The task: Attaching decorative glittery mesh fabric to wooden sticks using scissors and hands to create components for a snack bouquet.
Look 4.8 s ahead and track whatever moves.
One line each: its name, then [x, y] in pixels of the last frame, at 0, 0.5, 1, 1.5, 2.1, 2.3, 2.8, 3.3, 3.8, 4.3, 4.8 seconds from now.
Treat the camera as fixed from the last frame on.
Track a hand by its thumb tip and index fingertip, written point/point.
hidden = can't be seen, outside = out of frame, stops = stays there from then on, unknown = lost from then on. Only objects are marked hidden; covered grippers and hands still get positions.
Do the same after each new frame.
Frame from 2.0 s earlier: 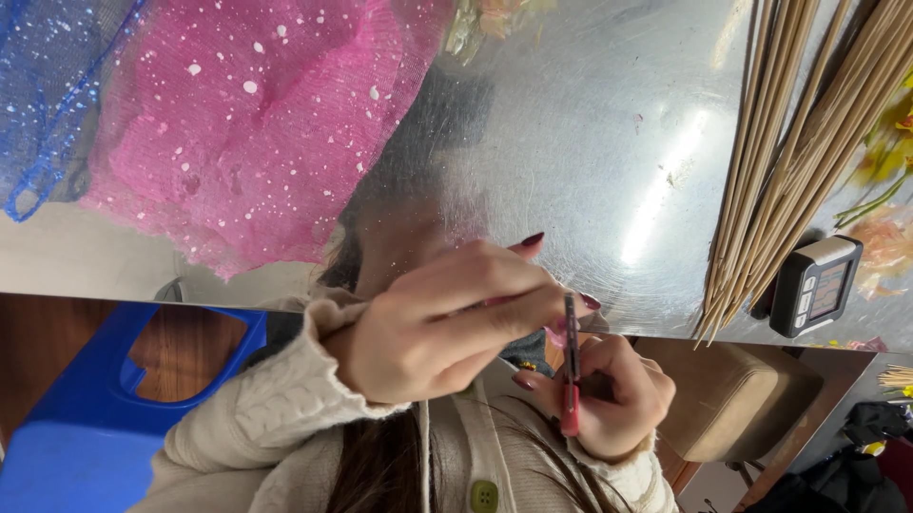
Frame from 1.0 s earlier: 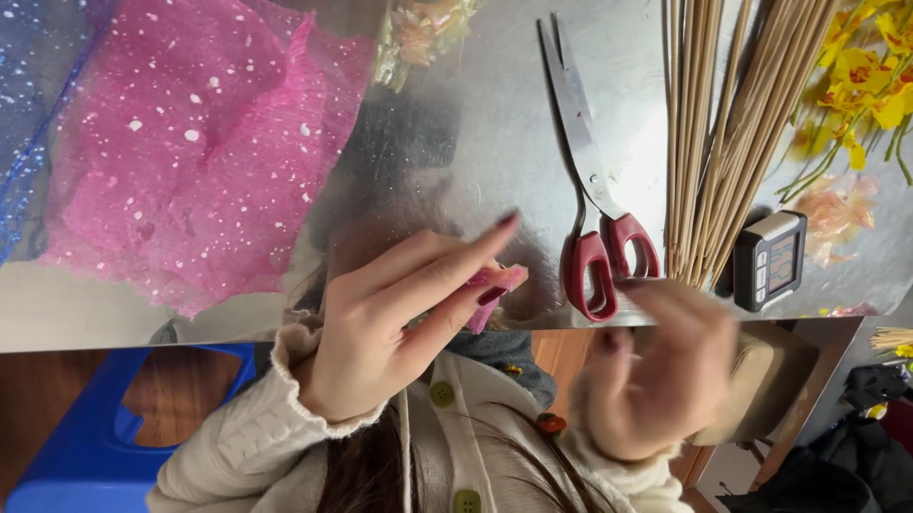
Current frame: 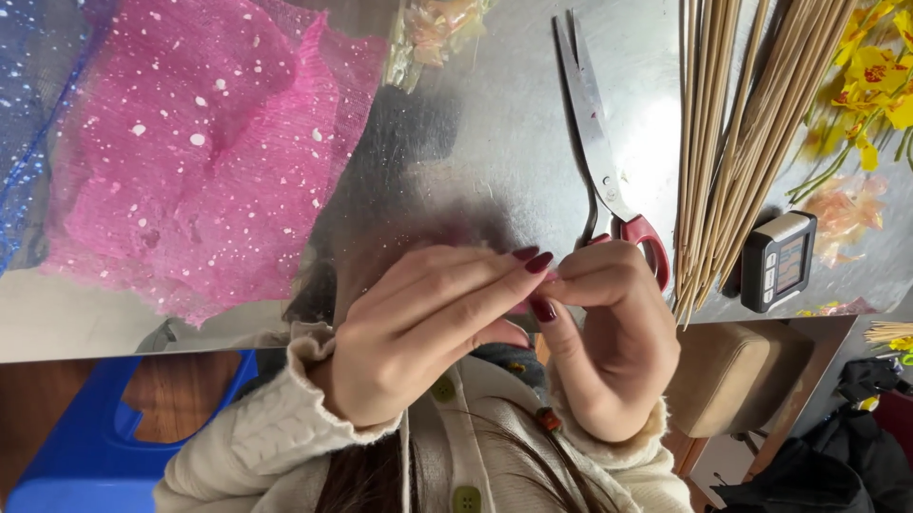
small pink glitter mesh piece: [490, 320] [496, 320] [499, 326] [471, 309] [445, 340] [441, 340] [409, 305] [495, 344] [507, 318] [462, 347] [506, 376]
crumpled wad of used tape: [437, 31] [437, 31] [437, 31] [437, 31] [407, 49] [420, 48] outside outside stops
left hand: [528, 326]/[531, 274] [471, 307]/[522, 306] [466, 304]/[520, 309] [431, 296]/[480, 286] [424, 332]/[459, 331] [420, 330]/[453, 330] [420, 327]/[448, 251] [473, 313]/[480, 301] [398, 299]/[380, 283] [383, 326]/[369, 315] [368, 349]/[381, 337]
right hand: [552, 302]/[547, 300] [553, 324]/[535, 321] [570, 329]/[553, 322] [680, 248]/[657, 252] [428, 66]/[408, 43] [424, 77]/[434, 70] outside [546, 381]/[550, 311] [617, 305]/[630, 301] [478, 368]/[528, 330] [623, 332]/[624, 311]

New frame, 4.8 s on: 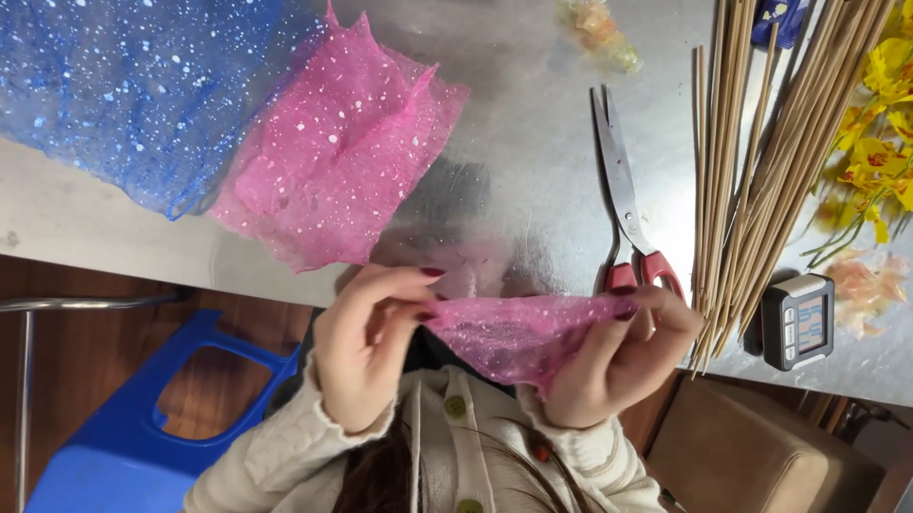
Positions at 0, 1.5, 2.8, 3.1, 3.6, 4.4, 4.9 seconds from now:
small pink glitter mesh piece: [521, 333] [250, 171] hidden hidden hidden hidden hidden
small pink glitter mesh piece: hidden hidden hidden hidden hidden [845, 267] [614, 322]
wooden stick: hidden hidden hidden hidden hidden [684, 276] [606, 352]
left hand: [414, 297]/[427, 281] [207, 220]/[157, 188] unknown
right hand: [622, 309]/[624, 293] [295, 52]/outside unknown

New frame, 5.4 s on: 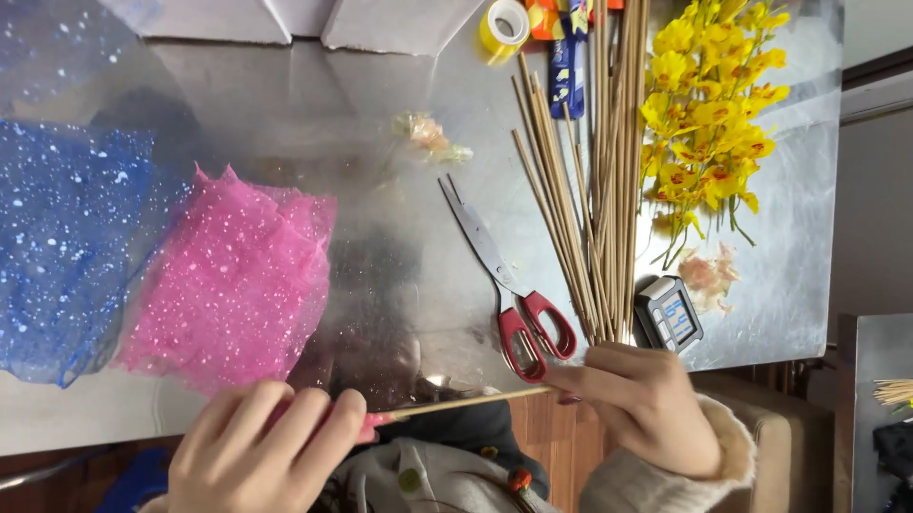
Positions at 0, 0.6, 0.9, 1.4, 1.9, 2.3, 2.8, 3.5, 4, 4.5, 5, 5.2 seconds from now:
red-handled scissors: [504, 276] [504, 276] [504, 276] [504, 276] [504, 276] [504, 276] [504, 276] [504, 276] [511, 293] [557, 437] [540, 423] [541, 423]
small pink glitter mesh piece: [365, 425] [433, 426] [432, 415] [414, 381] [434, 379] [423, 398] [444, 408] [418, 400] [413, 372] [408, 361] stops
wooden stick: [464, 402] [599, 284] hidden hidden hidden hidden hidden hidden hidden hidden hidden hidden
left hand: [360, 403]/[337, 404] [430, 405]/[471, 387] [436, 391]/[471, 349] [440, 398]/[453, 322] [435, 387]/[437, 306] [452, 418]/[444, 321] [452, 419]/[469, 340] [410, 402]/[453, 402] [414, 373]/[441, 312] [417, 365]/[409, 301] stops
right hand: [586, 381]/[555, 385] [597, 291]/[607, 249] [471, 388]/[459, 371] [448, 387]/[446, 377] [464, 368]/[451, 361] [455, 392]/[450, 388] [446, 371]/[451, 373] [495, 337]/[483, 331] [533, 341]/[547, 329] [577, 419]/[582, 415] [564, 418]/[569, 415] [560, 416]/[568, 416]

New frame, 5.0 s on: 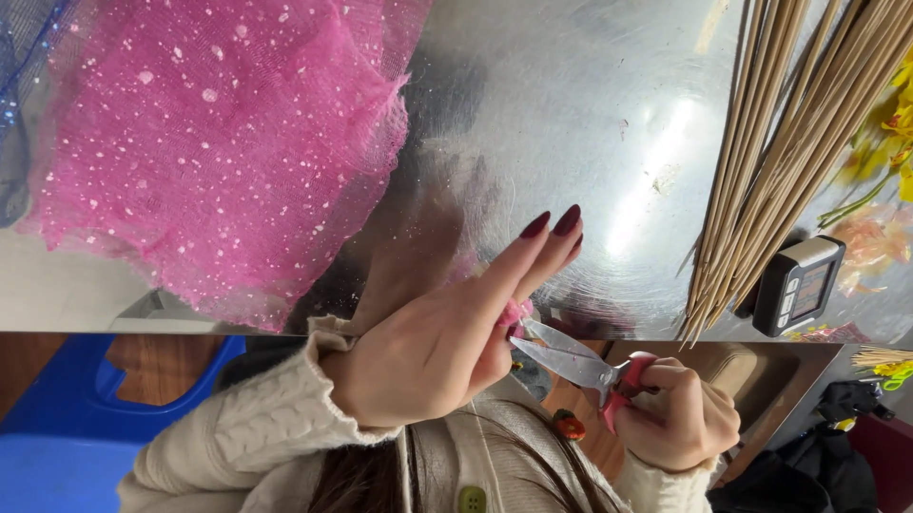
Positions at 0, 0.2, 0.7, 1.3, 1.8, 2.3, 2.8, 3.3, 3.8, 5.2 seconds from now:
red-handled scissors: [603, 378] [605, 379] [592, 375] [592, 373] [587, 372] [578, 369] [571, 367] [569, 367] [567, 367] [617, 215]
small pink glitter mesh piece: [514, 315] [518, 316] [513, 320] [504, 329] [521, 339] [519, 333] [517, 338] [522, 334] hidden [518, 335]
left hand: [511, 312]/[542, 239] [507, 313]/[548, 243] [505, 323]/[511, 226] [505, 331]/[500, 223] [498, 342]/[567, 268] [510, 349]/[569, 262] [512, 349]/[566, 263] [514, 346]/[567, 268] [508, 342]/[592, 290] [536, 325]/[542, 322]
right hand: [633, 379]/[645, 381] [629, 376]/[644, 382] [626, 371]/[623, 383] [617, 371]/[618, 378] [612, 364]/[615, 384] [607, 360]/[605, 372] [608, 366]/[599, 364] [597, 355]/[596, 365] [575, 352]/[593, 378] [578, 342]/[580, 313]

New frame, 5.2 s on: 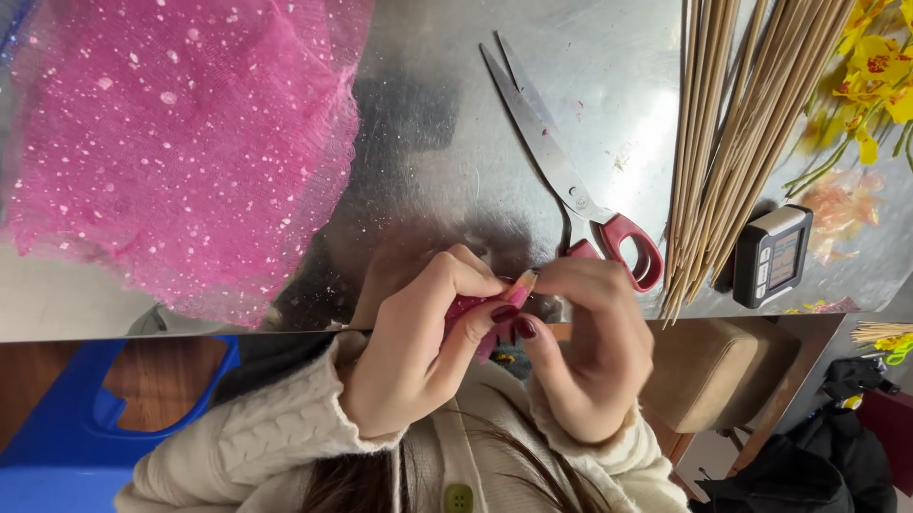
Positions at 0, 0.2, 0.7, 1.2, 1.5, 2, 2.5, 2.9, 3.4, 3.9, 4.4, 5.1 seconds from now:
small pink glitter mesh piece: [481, 316] [483, 317] [481, 320] [464, 313] [457, 316] [465, 337] [464, 351] [488, 335] [437, 342] [429, 334] [412, 343] [475, 360]
left hand: [495, 304]/[501, 301] [480, 298]/[489, 307] [483, 301]/[493, 311] [488, 323]/[491, 287] [468, 315]/[479, 284] [435, 302]/[493, 303] [461, 336]/[485, 338] [469, 365]/[472, 360] [428, 343]/[434, 330] [425, 331]/[436, 323] [409, 343]/[425, 328] [428, 359]/[440, 347]
right hand: [539, 318]/[541, 291] [540, 305]/[532, 295] [549, 304]/[532, 299] [565, 312]/[548, 303] [553, 320]/[548, 309] [506, 316]/[516, 316] [540, 316]/[532, 329] [532, 317]/[529, 341] [676, 250]/[635, 246] outside outside [523, 357]/[529, 332]

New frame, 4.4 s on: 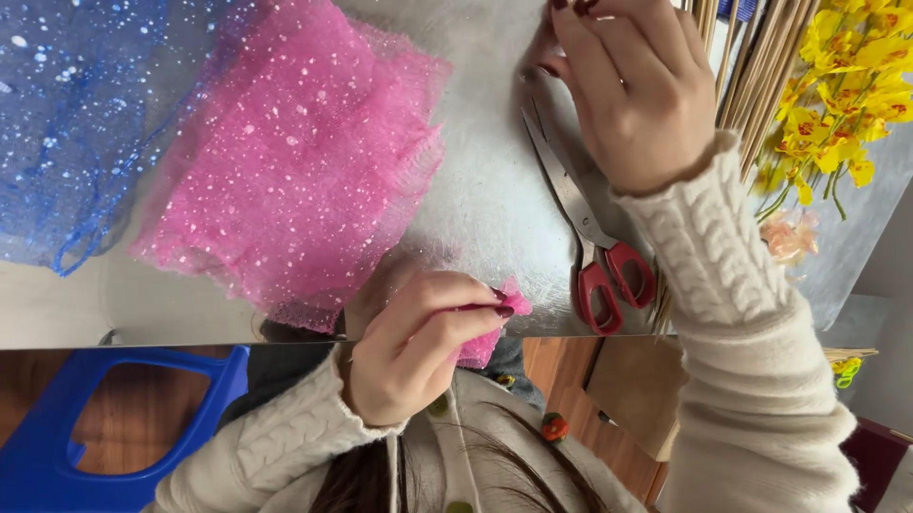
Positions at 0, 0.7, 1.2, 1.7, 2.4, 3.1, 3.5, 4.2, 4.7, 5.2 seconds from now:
small pink glitter mesh piece: [489, 325] [542, 339] [574, 338] [549, 335] [477, 347] [408, 273] [361, 218] [360, 172] [354, 164] [354, 164]
left hand: [488, 324]/[499, 313] [511, 333]/[510, 329] [488, 361]/[490, 345] [506, 352]/[506, 338] [508, 404]/[450, 388] [387, 243]/[353, 241] [354, 72]/[380, 51] [244, 274]/[238, 262] [273, 258]/[205, 241] [373, 238]/[357, 111]
right hand: [557, 23]/[565, 15] [576, 336]/[580, 316] [656, 313]/[653, 290] [646, 296]/[646, 276] [528, 343]/[511, 347] [413, 318]/[403, 308] [407, 229]/[413, 242] [486, 210]/[463, 186] [463, 177]/[522, 151] [355, 252]/[384, 116]

